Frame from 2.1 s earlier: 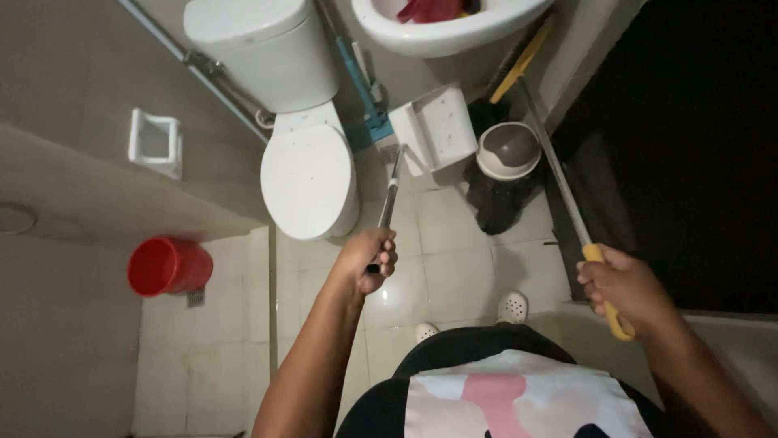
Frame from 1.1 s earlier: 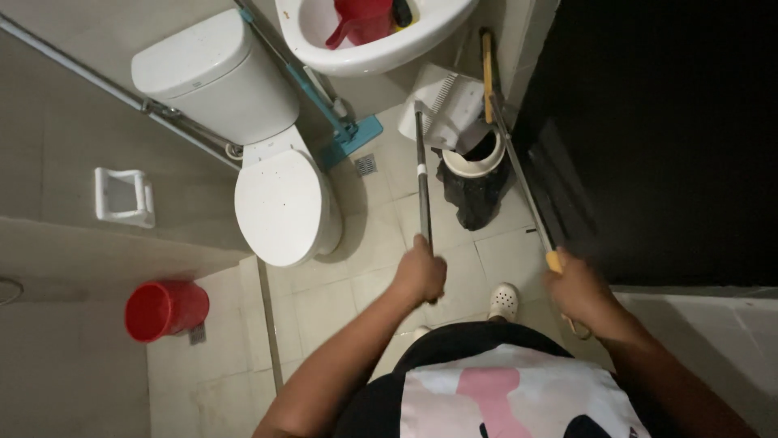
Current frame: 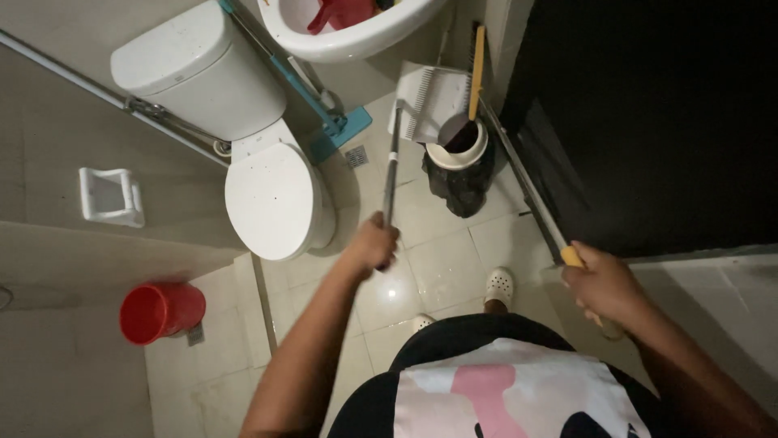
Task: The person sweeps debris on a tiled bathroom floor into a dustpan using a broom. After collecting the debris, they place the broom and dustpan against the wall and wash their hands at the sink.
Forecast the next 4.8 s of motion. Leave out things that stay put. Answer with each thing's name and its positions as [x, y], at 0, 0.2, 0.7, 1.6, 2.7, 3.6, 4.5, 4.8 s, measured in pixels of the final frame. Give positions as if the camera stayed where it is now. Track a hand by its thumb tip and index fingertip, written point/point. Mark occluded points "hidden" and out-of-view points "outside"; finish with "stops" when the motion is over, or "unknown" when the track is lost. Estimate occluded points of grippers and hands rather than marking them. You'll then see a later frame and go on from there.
white long-handled dustpan: [428, 105] [422, 101] [424, 98] [414, 87] [433, 98] [444, 88] stops
yellow broom with metal handle: [511, 156] [510, 156] [503, 150] [506, 151] [523, 160] [532, 184] [503, 186] [503, 188]
left hand: [399, 237]/[393, 232] [355, 215]/[360, 220] [345, 247]/[346, 239] [374, 245]/[370, 227] [383, 260]/[377, 231] [403, 243]/[403, 227] [406, 271]/[389, 238] [411, 291]/[396, 255]
right hand: [565, 271]/[578, 241] [576, 286]/[589, 255] [578, 305]/[588, 269] [576, 303]/[583, 266] [602, 316]/[611, 280] [583, 316]/[590, 292] [529, 287]/[528, 267] [527, 283]/[533, 261]

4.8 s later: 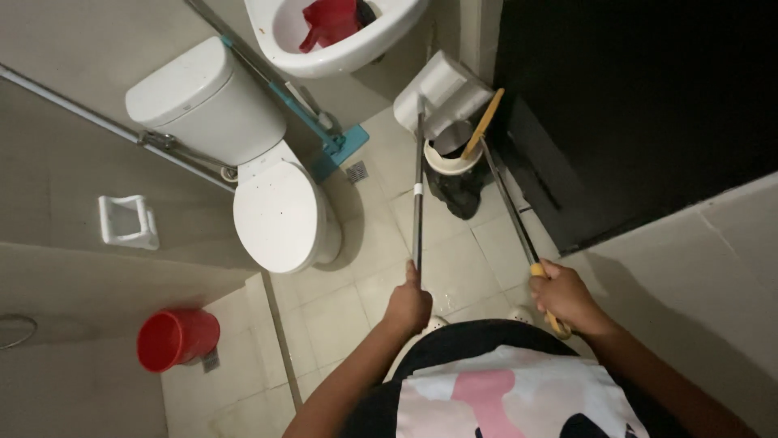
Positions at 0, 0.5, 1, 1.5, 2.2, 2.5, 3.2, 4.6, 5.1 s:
white long-handled dustpan: [441, 95] [451, 94] [440, 101] [383, 152] [423, 226] [425, 243] [410, 246] [405, 258] [418, 237]
yellow broom with metal handle: [502, 189] [510, 195] [515, 192] [520, 194] [498, 201] [495, 214] [464, 232] [413, 232] [417, 209]
left hand: [418, 294]/[402, 259] [427, 304]/[413, 263] [401, 278]/[392, 248] [353, 310]/[356, 302] [380, 309]/[374, 319] [377, 314]/[372, 321] [370, 309]/[367, 314] [377, 263]/[373, 262] [369, 224]/[362, 221]
right hand: [531, 280]/[537, 258] [541, 279]/[546, 256] [546, 276]/[541, 266] [566, 286]/[575, 266] [586, 320]/[593, 288] [561, 312]/[575, 294] [521, 290]/[533, 265] [409, 223]/[402, 215] [408, 191]/[403, 185]

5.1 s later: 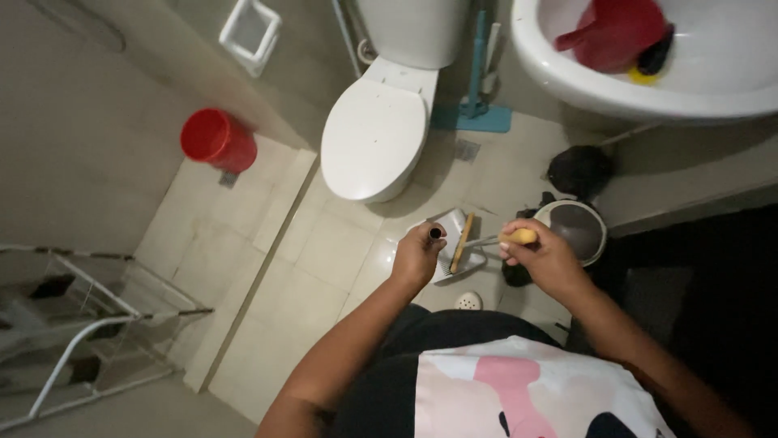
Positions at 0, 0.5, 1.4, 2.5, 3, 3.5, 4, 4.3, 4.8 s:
white long-handled dustpan: [450, 241] [491, 233] [453, 158] [453, 114] [438, 143] stops
yellow broom with metal handle: [484, 241] [519, 227] [474, 109] [451, 21] [438, 41] stops
left hand: [443, 242]/[439, 232] [500, 197]/[507, 185] [462, 92]/[476, 76] [452, 54]/[434, 23] [444, 128]/[449, 116] [511, 173]/[519, 161] [526, 209]/[530, 199] [492, 228]/[498, 218] [478, 248]/[490, 233]
right hand: [507, 245]/[507, 234] [555, 209]/[553, 187] [477, 87]/[484, 72] [470, 23]/outside [480, 136]/[476, 134] [548, 186]/[540, 181] [569, 240]/[564, 230] [572, 273]/[566, 269] [533, 313]/[531, 309]

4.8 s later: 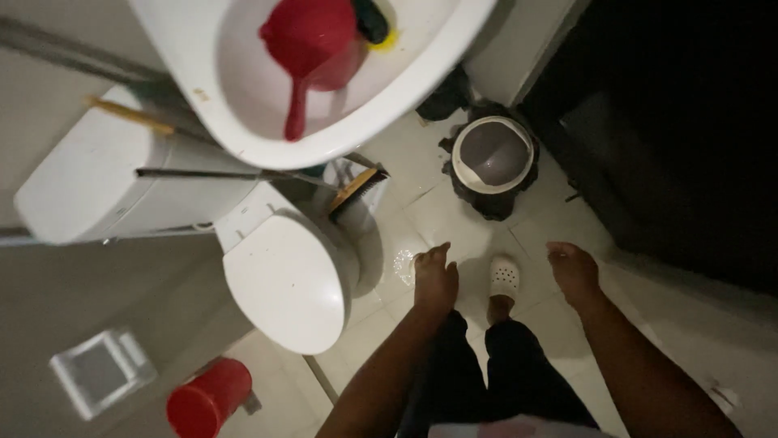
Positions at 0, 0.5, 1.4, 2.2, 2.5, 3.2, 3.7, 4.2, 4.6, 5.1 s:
small swing-lid trash bin with black liner: [492, 158] [492, 158] [499, 164] [448, 143] [430, 92] [430, 92] [430, 92] [430, 92] [430, 92] hidden
red plastic water dipper: [312, 43] [312, 43] [312, 43] [312, 43] [312, 43] [312, 43] outside outside outside outside
left hand: [453, 266]/[447, 242] [472, 234]/[462, 216] [483, 194]/[487, 194] [422, 205]/[413, 187] [438, 220]/[420, 195] [377, 44]/[370, 28] outside outside outside outside
right hand: [552, 253]/[548, 247] [542, 229]/[540, 225] [533, 192]/[535, 189] [464, 185]/[468, 178] [475, 201]/[489, 187] outside outside outside outside outside

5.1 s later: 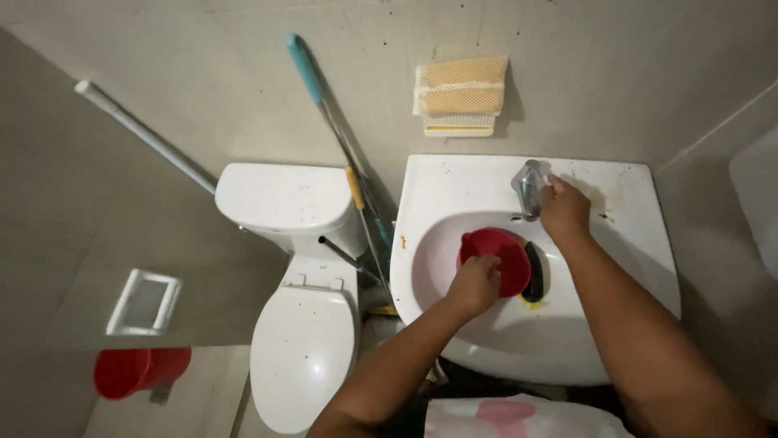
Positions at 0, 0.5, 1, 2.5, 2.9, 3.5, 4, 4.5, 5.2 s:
red plastic water dipper: [495, 260] [511, 235] [545, 213] stops
chrome faucet lever: [534, 176] [607, 124] stops
left hand: [495, 272]/[498, 263] [508, 251]/[513, 246] [570, 223]/[581, 226] [586, 183]/[601, 188] [588, 203]/[578, 208] [568, 270]/[555, 235] [553, 276]/[528, 243] [546, 273]/[525, 243] [545, 267]/[526, 235]
right hand: [546, 185]/[552, 178] [556, 222]/[555, 218] [604, 234]/[602, 226] [635, 189]/[636, 195] [633, 185]/[634, 189] [564, 201]/[558, 199] [548, 229]/[539, 227] [560, 197]/[558, 196] [562, 187]/[562, 186]

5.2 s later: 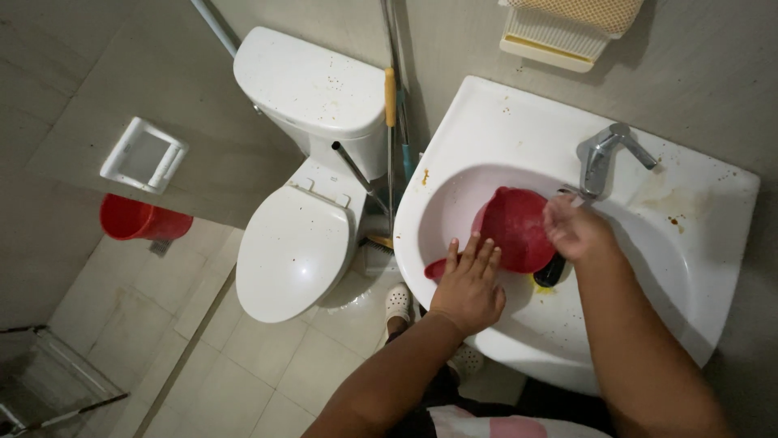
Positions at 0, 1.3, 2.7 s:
right hand: [557, 199]/[558, 197] [513, 215]/[507, 209] [633, 183]/[643, 165]

